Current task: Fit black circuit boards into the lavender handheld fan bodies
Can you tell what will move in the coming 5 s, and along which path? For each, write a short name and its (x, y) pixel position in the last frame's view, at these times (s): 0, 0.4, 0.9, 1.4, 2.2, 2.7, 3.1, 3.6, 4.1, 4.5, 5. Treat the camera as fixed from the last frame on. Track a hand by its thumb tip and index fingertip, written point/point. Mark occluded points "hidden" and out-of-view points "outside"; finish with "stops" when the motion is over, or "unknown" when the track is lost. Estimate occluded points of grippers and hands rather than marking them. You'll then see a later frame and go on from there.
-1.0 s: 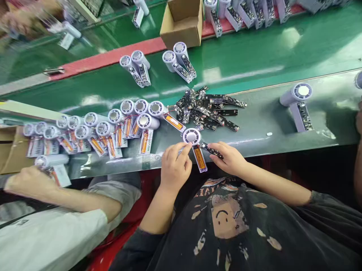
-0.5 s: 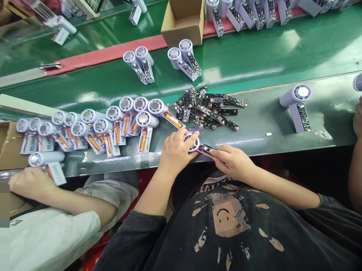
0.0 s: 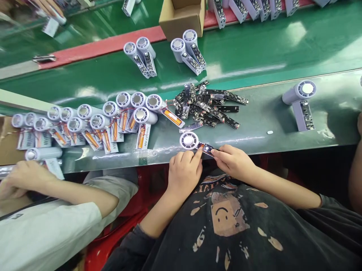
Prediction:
lavender handheld fan body: (193, 146) (194, 146) (194, 145) (197, 144) (200, 142) (201, 140) (199, 143) (198, 144) (199, 144) (203, 141) (203, 141)
black circuit board: (208, 149) (208, 149) (209, 148) (210, 148) (211, 146) (210, 142) (207, 141) (207, 141) (208, 142) (211, 141) (211, 140)
left hand: (199, 160)/(201, 150) (197, 157)/(197, 146) (198, 160)/(199, 146) (198, 146)/(202, 143) (198, 146)/(202, 146) (198, 148)/(201, 144) (197, 148)/(196, 138) (196, 148)/(198, 139) (198, 149)/(200, 141) (198, 146)/(200, 144) (197, 149)/(202, 140)
right hand: (216, 158)/(210, 152) (217, 156)/(210, 153) (215, 156)/(208, 152) (216, 155)/(209, 151) (217, 152)/(210, 148) (217, 146)/(211, 145) (214, 143)/(208, 144) (212, 145)/(207, 146) (215, 143)/(209, 144) stops

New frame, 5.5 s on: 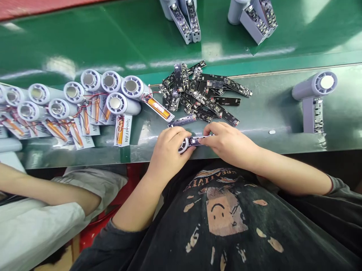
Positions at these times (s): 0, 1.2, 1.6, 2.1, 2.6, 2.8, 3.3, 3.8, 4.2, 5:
lavender handheld fan body: (191, 142) (195, 141) (193, 141) (194, 141) (190, 144) (192, 145) (196, 155) (272, 107) (287, 85) (286, 83)
black circuit board: (201, 140) (207, 140) (204, 141) (207, 140) (203, 146) (209, 148) (212, 160) (271, 120) (284, 104) (285, 104)
lavender handheld fan body: (145, 97) (145, 97) (145, 97) (145, 97) (145, 97) (145, 97) (145, 97) (145, 97) (145, 97) (161, 114)
black circuit board: (182, 120) (182, 120) (182, 120) (182, 120) (182, 120) (182, 120) (182, 120) (182, 120) (191, 134) (195, 140)
left hand: (192, 144)/(192, 136) (194, 142)/(195, 138) (195, 143)/(194, 136) (196, 143)/(196, 137) (183, 149)/(179, 130) (185, 150)/(180, 130) (185, 154)/(190, 130) (185, 141)/(184, 127) (191, 137)/(197, 131) (170, 121)/(181, 117)
right hand: (209, 141)/(201, 144) (226, 143)/(220, 135) (218, 142)/(217, 142) (217, 146)/(216, 127) (209, 157)/(207, 140) (209, 156)/(207, 145) (213, 167)/(207, 155) (271, 126)/(262, 128) (278, 109)/(288, 102) (216, 121)/(215, 120)

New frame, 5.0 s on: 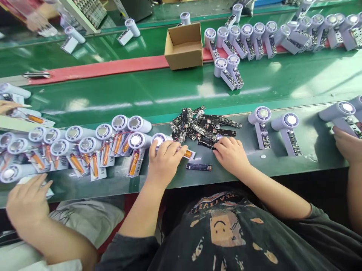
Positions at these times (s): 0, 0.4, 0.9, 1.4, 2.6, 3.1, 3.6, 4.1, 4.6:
lavender handheld fan body: (171, 147) (184, 153) (204, 164) (202, 163) (199, 168) (199, 168) (199, 167) (198, 167) (202, 168)
black circuit board: (199, 167) (217, 176) (219, 187) (185, 175) (194, 175) (194, 178) (198, 181) (188, 182) (191, 179)
left hand: (178, 152)/(187, 148) (195, 156)/(202, 151) (199, 191)/(208, 181) (191, 175)/(194, 169) (204, 175)/(200, 182) (199, 180)/(199, 180) (196, 177)/(199, 176) (199, 182)/(198, 177) (195, 174)/(197, 179)
right hand: (215, 150)/(214, 149) (219, 177)/(217, 177) (235, 186)/(231, 186) (203, 168)/(205, 166) (205, 177)/(200, 175) (203, 173)/(201, 175) (202, 172)/(200, 173) (200, 174)/(200, 176) (208, 169)/(206, 169)

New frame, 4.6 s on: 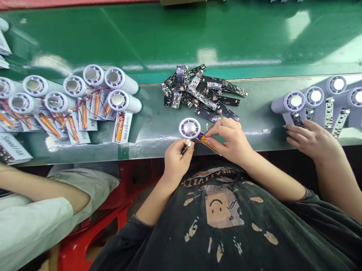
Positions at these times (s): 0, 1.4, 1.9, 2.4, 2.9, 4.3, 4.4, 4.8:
black circuit board: (186, 147) (182, 149) (185, 152) (187, 152) (185, 155) (189, 150) (190, 149) (192, 149)
left hand: (191, 143)/(192, 149) (184, 153)/(180, 140) (186, 155)/(188, 140) (187, 155)/(188, 141) (189, 156)/(189, 142) (192, 152)/(189, 144) (194, 154)/(191, 144) (194, 153)/(192, 143)
right hand: (205, 138)/(203, 139) (196, 141)/(197, 145) (193, 141)/(195, 147) (196, 140)/(196, 141) (209, 137)/(203, 132) (197, 142)/(198, 147) stops

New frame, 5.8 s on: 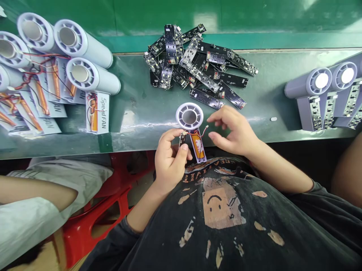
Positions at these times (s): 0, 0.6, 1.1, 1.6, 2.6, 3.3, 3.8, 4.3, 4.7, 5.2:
lavender handheld fan body: (193, 129) (193, 129) (193, 129) (193, 129) (193, 128) (192, 125) (185, 127) (185, 126) (189, 124) (198, 131)
black circuit board: (183, 140) (186, 142) (185, 137) (185, 140) (194, 151) (199, 142) (199, 135) (199, 131) (199, 130) (206, 130)
left hand: (187, 143)/(183, 133) (189, 145)/(185, 131) (188, 144)/(187, 144) (186, 143)/(181, 131) (195, 178)/(185, 135) (191, 137)/(197, 134) (183, 133)/(186, 133) (181, 145)/(186, 131) (187, 142)/(192, 131) (186, 130)/(195, 109)
right hand: (206, 134)/(204, 126) (198, 139)/(196, 142) (193, 141)/(190, 145) (193, 132)/(194, 139) (193, 152)/(203, 150) (200, 149)/(199, 151) (198, 139)/(202, 143) (196, 135)/(198, 141) (198, 135)/(198, 135) (205, 133)/(207, 139)

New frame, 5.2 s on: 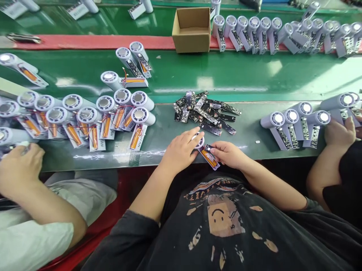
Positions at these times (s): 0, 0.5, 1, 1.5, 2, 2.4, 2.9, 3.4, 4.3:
black circuit board: (210, 148) (211, 161) (211, 160) (213, 157) (211, 157) (210, 156) (208, 155) (212, 153) (210, 149)
left hand: (195, 149)/(202, 134) (204, 155)/(211, 154) (206, 157)/(212, 155) (206, 152)/(208, 154) (203, 156)/(206, 149) (205, 150)/(204, 153) (201, 155)/(202, 152) (198, 154)/(202, 148) (201, 149)/(202, 137)
right hand: (209, 150)/(210, 155) (212, 160)/(209, 161) (213, 163)/(212, 162) (214, 159)/(214, 158) (212, 158)/(214, 159) (213, 156)/(213, 157) (212, 155)/(212, 157) (212, 153)/(207, 149) (211, 152)/(208, 145)

